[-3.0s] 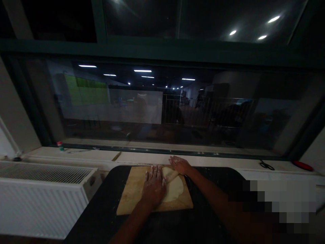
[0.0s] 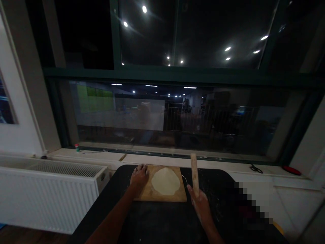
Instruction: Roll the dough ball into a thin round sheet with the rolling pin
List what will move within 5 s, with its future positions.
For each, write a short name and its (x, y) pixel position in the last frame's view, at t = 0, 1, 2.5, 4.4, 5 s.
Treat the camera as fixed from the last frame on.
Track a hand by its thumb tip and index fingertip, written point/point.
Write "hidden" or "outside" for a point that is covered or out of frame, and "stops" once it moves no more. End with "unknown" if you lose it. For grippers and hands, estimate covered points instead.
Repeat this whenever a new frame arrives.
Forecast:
wooden rolling pin: (195, 177) (191, 167) (188, 167) (169, 199) (170, 201)
flat round dough sheet: (166, 182) hidden (163, 203) (160, 189) (160, 189)
wooden cutting board: (158, 183) hidden (158, 192) stops
right hand: (189, 187)/(191, 197) (190, 174)/(191, 179) (192, 174)/(190, 182) (176, 183)/(174, 177) (179, 187)/(175, 181)

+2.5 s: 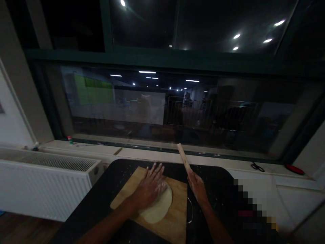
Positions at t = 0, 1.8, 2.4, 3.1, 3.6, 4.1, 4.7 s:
wooden rolling pin: (185, 163) (163, 196) (165, 198) (164, 206) (160, 185) (162, 195) (160, 186)
flat round dough sheet: (156, 201) (147, 183) stops
left hand: (163, 182)/(166, 168) (154, 191)/(157, 179) (155, 197)/(159, 185) (154, 208)/(161, 192) (150, 187)/(153, 180) (153, 197)/(157, 183) (151, 189)/(155, 180)
right hand: (190, 171)/(187, 179) (172, 179)/(170, 173) (175, 184)/(171, 177) (180, 206)/(177, 194) (168, 170)/(166, 166) (177, 188)/(174, 181) (164, 167)/(164, 166)

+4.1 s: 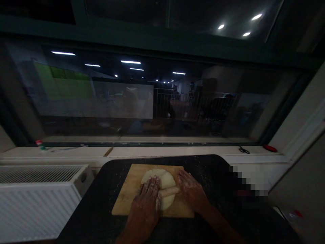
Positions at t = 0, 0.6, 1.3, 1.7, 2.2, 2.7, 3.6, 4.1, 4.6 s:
wooden rolling pin: (167, 192) (162, 183) (167, 189) (162, 180) (167, 186) (165, 173) (162, 179) (165, 167) (164, 184)
left hand: (157, 196)/(160, 181) (154, 189)/(156, 178) (159, 197)/(161, 182) (155, 186)/(157, 176) (160, 196)/(163, 181) (157, 169)/(160, 164) (152, 177)/(154, 167) (157, 159)/(160, 154) (155, 172)/(158, 164)
right hand: (180, 182)/(176, 175) (165, 162)/(163, 161) (178, 174)/(174, 170) (163, 160)/(159, 157) (179, 176)/(174, 170) (173, 163)/(169, 160) (173, 181)/(173, 175) (175, 165)/(171, 162) (172, 189)/(172, 178)

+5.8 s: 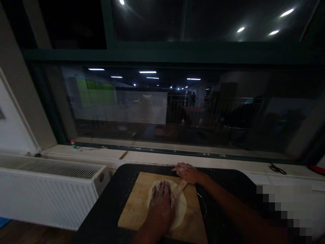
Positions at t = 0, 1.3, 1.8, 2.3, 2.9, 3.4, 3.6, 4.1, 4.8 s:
wooden rolling pin: (177, 191) (189, 198) (195, 201) (191, 198) (176, 191) (177, 191) (181, 196) (179, 197) (176, 187)
left hand: (173, 198)/(170, 185) (169, 215)/(179, 195) (171, 214)/(180, 195) (174, 213)/(179, 195) (169, 195)/(169, 191) (174, 198)/(172, 186) (176, 203)/(178, 189) (171, 202)/(174, 191) (167, 191)/(168, 181)
right hand: (177, 172)/(173, 173) (254, 172)/(224, 159) (264, 177)/(247, 190) unknown

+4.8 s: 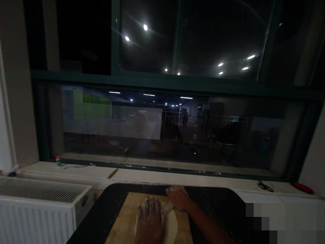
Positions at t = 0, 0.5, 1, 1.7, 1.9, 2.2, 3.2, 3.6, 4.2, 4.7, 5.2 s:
wooden rolling pin: (167, 208) (169, 215) (168, 212) (166, 208) (168, 209) (171, 216) (169, 205) (172, 225) (164, 206) (170, 223) (166, 204)
left hand: (157, 213)/(158, 201) (161, 219)/(162, 206) (162, 212)/(161, 198) (159, 210)/(160, 203) (160, 209)/(160, 197) (164, 219)/(165, 203) (161, 199)/(162, 189) (165, 243)/(169, 220) (154, 201)/(153, 192) (160, 236)/(164, 215) (159, 200)/(160, 192)
right hand: (169, 194)/(168, 193) (171, 199)/(170, 197) (173, 196)/(169, 191) (165, 189)/(164, 188) (169, 189)/(167, 185) (178, 203)/(175, 196) (173, 188)/(172, 186) (184, 217)/(181, 210) (167, 188)/(166, 186) (183, 217)/(179, 207) (171, 191)/(169, 189)

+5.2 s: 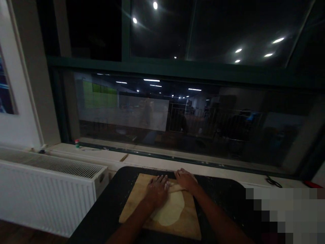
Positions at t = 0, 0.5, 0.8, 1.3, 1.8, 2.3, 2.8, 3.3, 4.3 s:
wooden rolling pin: (174, 188) (172, 187) (172, 192) (172, 190) (172, 186) (171, 199) (172, 188) (172, 190) (171, 186)
left hand: (167, 184)/(168, 178) (165, 178)/(167, 175) (165, 186)/(169, 177) (166, 184)/(169, 177) (166, 179)/(167, 172) (162, 206)/(170, 190) (166, 187)/(167, 179) (167, 189)/(168, 178) (162, 183)/(162, 175)
right hand: (178, 177)/(176, 176) (181, 178)/(181, 177) (181, 189)/(182, 183) (177, 181)/(177, 177) unknown

